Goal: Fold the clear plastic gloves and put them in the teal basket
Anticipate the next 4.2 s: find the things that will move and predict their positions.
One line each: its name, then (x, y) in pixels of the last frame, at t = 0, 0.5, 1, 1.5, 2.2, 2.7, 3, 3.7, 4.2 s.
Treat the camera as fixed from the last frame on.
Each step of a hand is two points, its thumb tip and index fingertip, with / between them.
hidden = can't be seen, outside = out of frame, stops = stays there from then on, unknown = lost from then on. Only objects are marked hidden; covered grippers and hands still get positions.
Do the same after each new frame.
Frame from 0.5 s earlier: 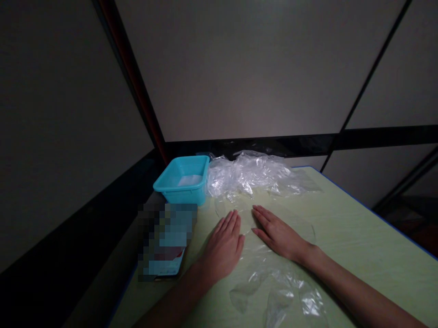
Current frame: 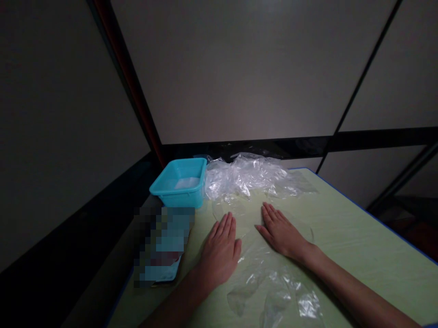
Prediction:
clear plastic glove: (264, 260) (264, 260) (264, 260) (264, 260) (264, 260) (264, 260) (264, 260) (264, 260) (270, 248)
left hand: (238, 240)/(236, 220) (238, 239)/(236, 221) (239, 241)/(236, 221) (238, 238)/(237, 218) (298, 304)/(284, 256) outside/(256, 277) (268, 306)/(274, 280) (275, 285)/(288, 268) (241, 310)/(260, 287)
right hand: (257, 227)/(259, 208) (238, 237)/(236, 217) (266, 219)/(264, 202) (268, 217)/(268, 201) stops

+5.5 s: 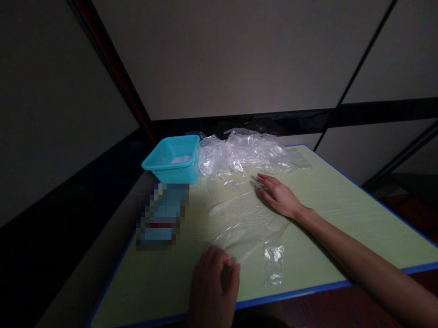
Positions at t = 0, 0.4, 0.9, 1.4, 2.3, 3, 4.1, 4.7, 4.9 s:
left hand: (230, 262)/(230, 265) (235, 273)/(233, 245) (231, 258)/(220, 230) (227, 284)/(243, 251) (226, 312)/(240, 269) (219, 316)/(238, 269) (201, 305)/(243, 259) stops
right hand: (262, 190)/(255, 180) (261, 192)/(255, 180) (260, 194)/(254, 182) (260, 195)/(254, 182) (220, 252)/(209, 223) (247, 223)/(244, 198) (271, 199)/(269, 182) (228, 285)/(216, 232) (236, 274)/(224, 226)

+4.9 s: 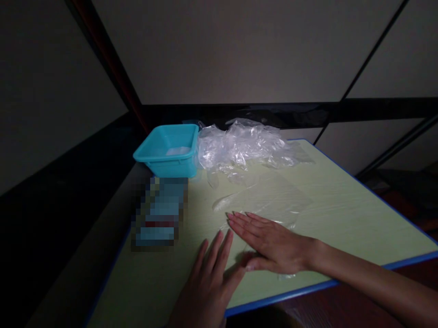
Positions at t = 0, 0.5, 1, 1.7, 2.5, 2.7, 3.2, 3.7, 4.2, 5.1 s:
left hand: (208, 308)/(250, 259) (212, 291)/(251, 256) (208, 307)/(251, 255) (229, 298)/(239, 246) outside/(239, 260) outside/(278, 263) (259, 303)/(279, 287) (271, 316)/(279, 290) (272, 315)/(281, 291) (271, 309)/(278, 291)
right hand: (247, 273)/(230, 223) (273, 212)/(263, 188) (278, 203)/(269, 183) (273, 202)/(267, 183) (271, 204)/(267, 182) (272, 204)/(267, 182) (271, 204)/(267, 182) (271, 204)/(268, 182) (277, 193)/(279, 174) (278, 208)/(277, 182)

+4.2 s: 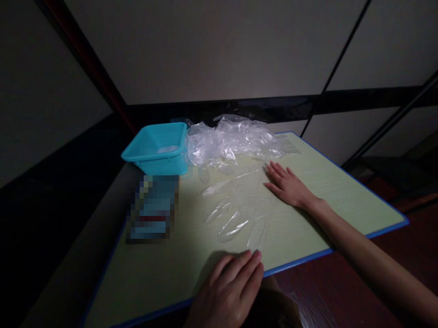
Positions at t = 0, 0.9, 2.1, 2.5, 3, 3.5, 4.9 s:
left hand: (257, 287)/(267, 268) (256, 283)/(265, 269) (254, 278)/(264, 267) stops
right hand: (265, 184)/(266, 167) (266, 197)/(264, 174) (248, 230)/(243, 195) (272, 191)/(273, 170) (285, 177)/(290, 161) (268, 202)/(256, 182) unknown

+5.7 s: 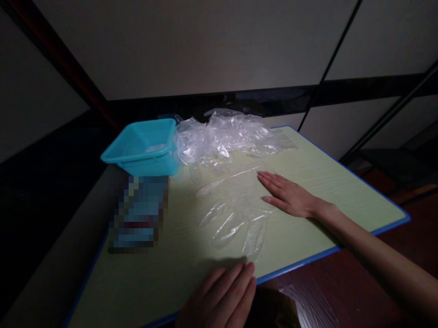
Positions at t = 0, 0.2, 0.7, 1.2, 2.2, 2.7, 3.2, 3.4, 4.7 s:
left hand: (246, 297)/(257, 282) (251, 290)/(262, 270) (254, 302)/(263, 273) (252, 305)/(261, 275) (237, 200)/(239, 183) (230, 190)/(229, 175) (218, 188)/(219, 175) stops

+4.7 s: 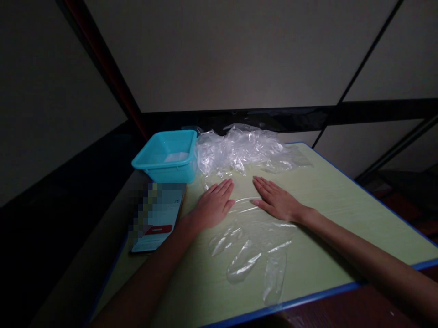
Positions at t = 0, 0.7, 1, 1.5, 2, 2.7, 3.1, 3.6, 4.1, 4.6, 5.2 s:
clear plastic glove: (250, 220) (250, 220) (250, 220) (250, 220) (251, 217) (249, 175) hidden (253, 224) (261, 237) (254, 228) (250, 221)
left hand: (233, 201)/(234, 186) (232, 200)/(234, 184) (229, 197)/(233, 183) (220, 189)/(226, 182) (233, 180)/(229, 175) (213, 137)/(213, 134) (199, 172)/(210, 161) (260, 297)/(271, 291) (245, 270)/(254, 253) (242, 206)/(243, 192) (222, 183)/(222, 179)
right hand: (253, 203)/(252, 181) (274, 192)/(271, 176) (274, 191)/(272, 176) (277, 184)/(274, 174) (273, 179)/(271, 171) (277, 136)/(284, 139) (334, 169)/(339, 172) (311, 247)/(308, 252) (316, 226)/(301, 221) (262, 224)/(257, 194) unknown

